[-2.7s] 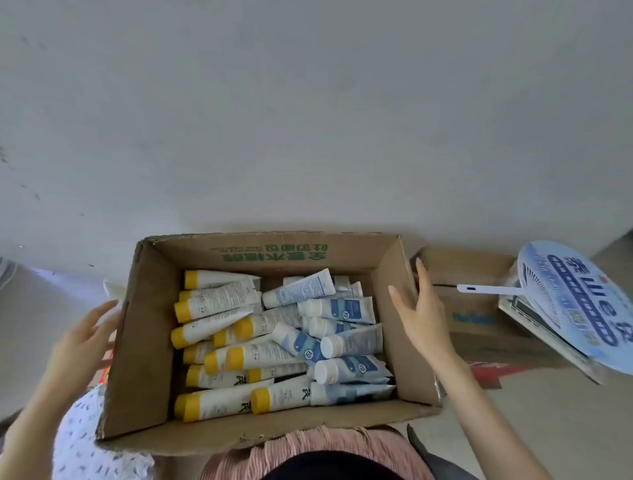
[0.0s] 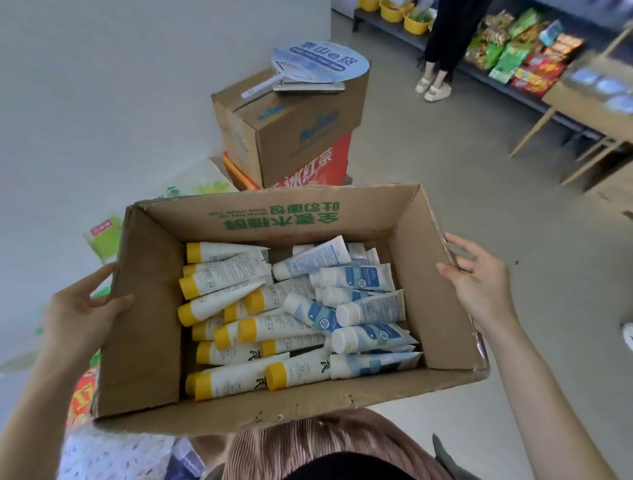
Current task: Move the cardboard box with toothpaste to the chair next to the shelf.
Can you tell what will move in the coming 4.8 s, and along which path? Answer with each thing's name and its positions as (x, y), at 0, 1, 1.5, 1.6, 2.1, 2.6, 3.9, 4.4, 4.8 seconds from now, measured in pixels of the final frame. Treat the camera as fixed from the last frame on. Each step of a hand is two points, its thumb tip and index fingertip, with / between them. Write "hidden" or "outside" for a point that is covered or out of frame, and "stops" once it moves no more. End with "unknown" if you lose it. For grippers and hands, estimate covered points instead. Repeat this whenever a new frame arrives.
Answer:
open cardboard box: (289, 309) (557, 314) outside outside outside outside outside outside outside
left hand: (126, 302)/(118, 263) (483, 205)/(503, 176) outside outside outside outside unknown
right hand: (438, 268)/(441, 234) outside outside outside outside outside outside outside outside

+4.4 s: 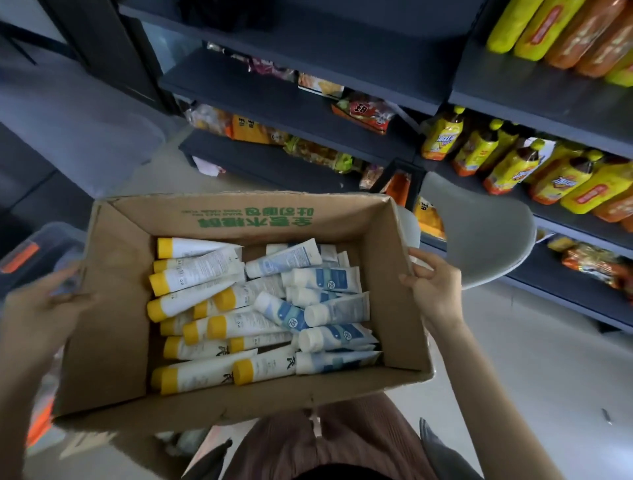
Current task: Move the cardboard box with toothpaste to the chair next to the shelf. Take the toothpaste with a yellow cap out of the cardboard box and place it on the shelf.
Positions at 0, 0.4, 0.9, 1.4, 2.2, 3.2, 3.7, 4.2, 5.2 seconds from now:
open cardboard box: (252, 309) (282, 235) (344, 194) (369, 212) (370, 220) stops
white toothpaste tube with yellow cap: (191, 297) (191, 297) (191, 297) (191, 297) (191, 297) (344, 191) (354, 180) (323, 143) (308, 151)
white toothpaste tube with yellow cap: (195, 271) (195, 271) (195, 271) (195, 271) (195, 271) (195, 271) (195, 271) (195, 271) (342, 205)
right hand: (402, 278)/(403, 250) (413, 214)/(417, 190) (442, 201)/(449, 181) (448, 221)/(452, 214) (391, 212)/(411, 211) (349, 186)/(351, 193) (359, 155)/(355, 161) (353, 169)/(355, 180) (339, 188)/(353, 206)

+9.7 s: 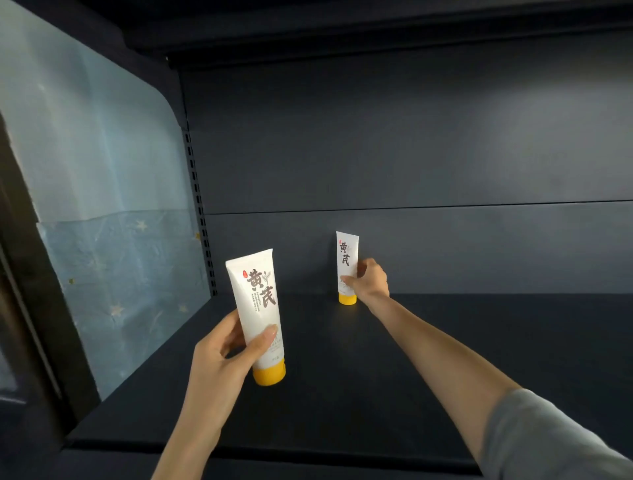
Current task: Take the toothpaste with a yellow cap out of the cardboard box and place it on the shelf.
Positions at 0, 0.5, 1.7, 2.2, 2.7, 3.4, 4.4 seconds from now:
white toothpaste tube with yellow cap: (258, 317) (315, 281) (390, 265) (372, 265) stops
left hand: (273, 337)/(263, 304) (329, 292)/(324, 267) (304, 348)/(277, 302) (275, 363)/(250, 316) (265, 359)/(244, 316) (322, 374)/(305, 323) outside
right hand: (343, 276)/(358, 266) (366, 273)/(352, 274) (384, 282)/(394, 271) (365, 284)/(379, 272) (378, 278)/(391, 268) (584, 423)/(592, 349) unknown

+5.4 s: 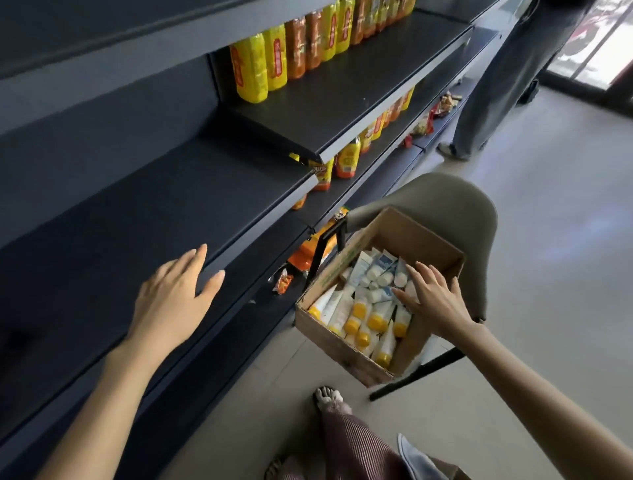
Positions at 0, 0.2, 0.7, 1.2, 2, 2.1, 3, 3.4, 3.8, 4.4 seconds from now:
white toothpaste tube with yellow cap: (381, 313) (381, 313) (381, 313) (381, 314) (343, 275) (343, 276) (316, 286) (318, 284) (322, 282) (317, 291)
left hand: (221, 269)/(202, 239) (263, 248)/(246, 226) (300, 269)/(286, 251) (314, 278)/(299, 265) (352, 275)/(348, 271) (349, 272)/(347, 271) (325, 287)/(316, 277) (327, 285)/(318, 274) (332, 283)/(322, 273) (326, 293)/(316, 282)
right hand: (393, 287)/(405, 261) (394, 277)/(404, 260) (372, 310)/(387, 308) (372, 308)/(384, 314) (342, 289)/(349, 278) (341, 291)/(348, 277) (388, 315)/(402, 307) (393, 312)/(406, 315) (361, 300)/(375, 294) (354, 304)/(366, 299)

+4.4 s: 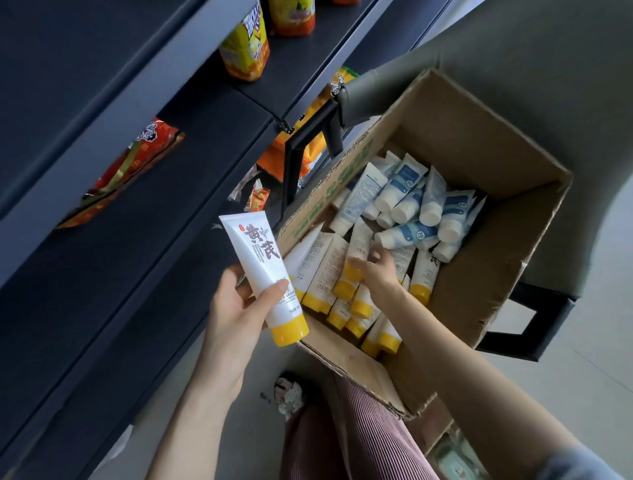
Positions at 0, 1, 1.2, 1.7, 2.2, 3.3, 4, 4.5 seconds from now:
white toothpaste tube with yellow cap: (265, 278) outside hidden hidden hidden hidden hidden hidden
right hand: (348, 259)/(369, 244) outside/(39, 408) unknown

